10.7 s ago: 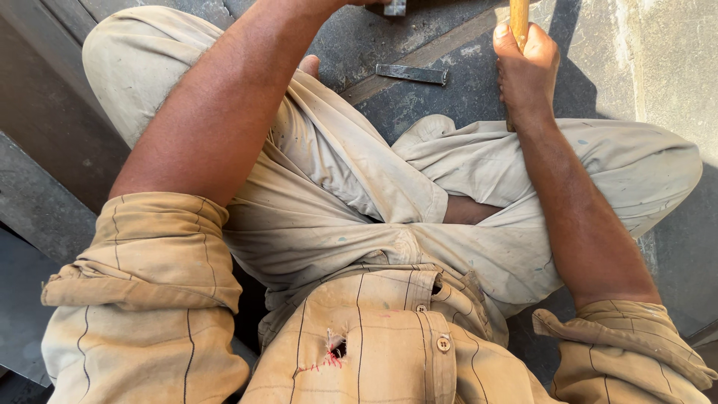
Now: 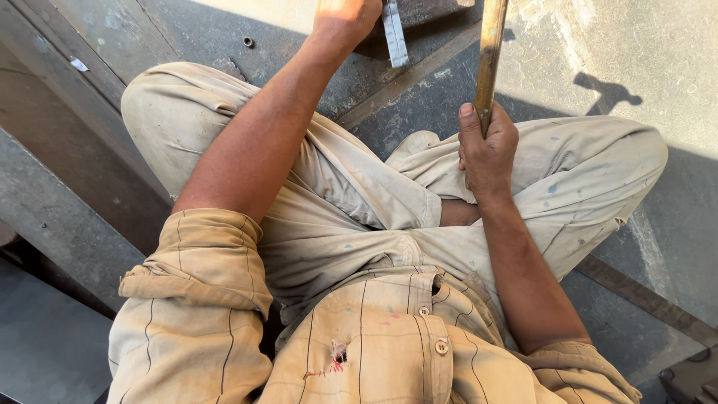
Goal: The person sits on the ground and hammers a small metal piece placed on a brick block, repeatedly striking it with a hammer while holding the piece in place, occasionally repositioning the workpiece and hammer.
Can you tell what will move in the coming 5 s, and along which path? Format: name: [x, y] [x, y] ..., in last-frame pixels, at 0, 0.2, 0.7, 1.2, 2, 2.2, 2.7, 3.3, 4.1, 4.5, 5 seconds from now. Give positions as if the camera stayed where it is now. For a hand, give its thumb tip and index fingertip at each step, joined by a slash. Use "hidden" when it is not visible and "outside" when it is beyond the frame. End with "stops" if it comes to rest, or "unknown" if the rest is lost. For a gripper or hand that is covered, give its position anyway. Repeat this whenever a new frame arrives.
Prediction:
wooden-handled hammer: [491, 45] [489, 46] [496, 43] [464, 25] [524, 21] [679, 134] [482, 31] [545, 27] [495, 25] [485, 28] [481, 25]
right hand: [465, 106]/[467, 125] [465, 105]/[466, 125] [472, 105]/[471, 121] [464, 98]/[473, 112] [489, 105]/[489, 120] [530, 145]/[528, 133] [464, 110]/[471, 128] [501, 111]/[501, 122] [475, 92]/[476, 111] [471, 89]/[475, 110] [467, 90]/[473, 113]

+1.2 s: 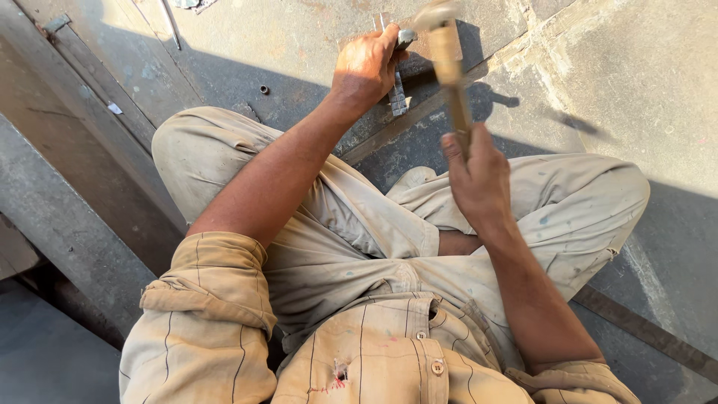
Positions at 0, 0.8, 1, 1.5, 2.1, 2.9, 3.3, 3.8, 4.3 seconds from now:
wooden-handled hammer: [451, 76] [501, 74] [635, 167] [467, 82] [519, 79] [479, 76] [471, 79] [467, 76] [458, 69]
steel chisel: [402, 40] [382, 34] [385, 39] [372, 23] [390, 33] hidden hidden hidden [394, 33]
left hand: [404, 48]/[392, 40] [391, 47]/[383, 42] [391, 51]/[384, 40] [387, 39]/[378, 38] [397, 47]/[383, 43] unknown
right hand: [454, 137]/[463, 149] [475, 143]/[477, 156] [509, 176]/[510, 167] [454, 147]/[462, 163] [485, 148]/[487, 157] [464, 132]/[466, 148] [461, 130]/[466, 148] [457, 130]/[464, 150] [458, 135]/[466, 142]

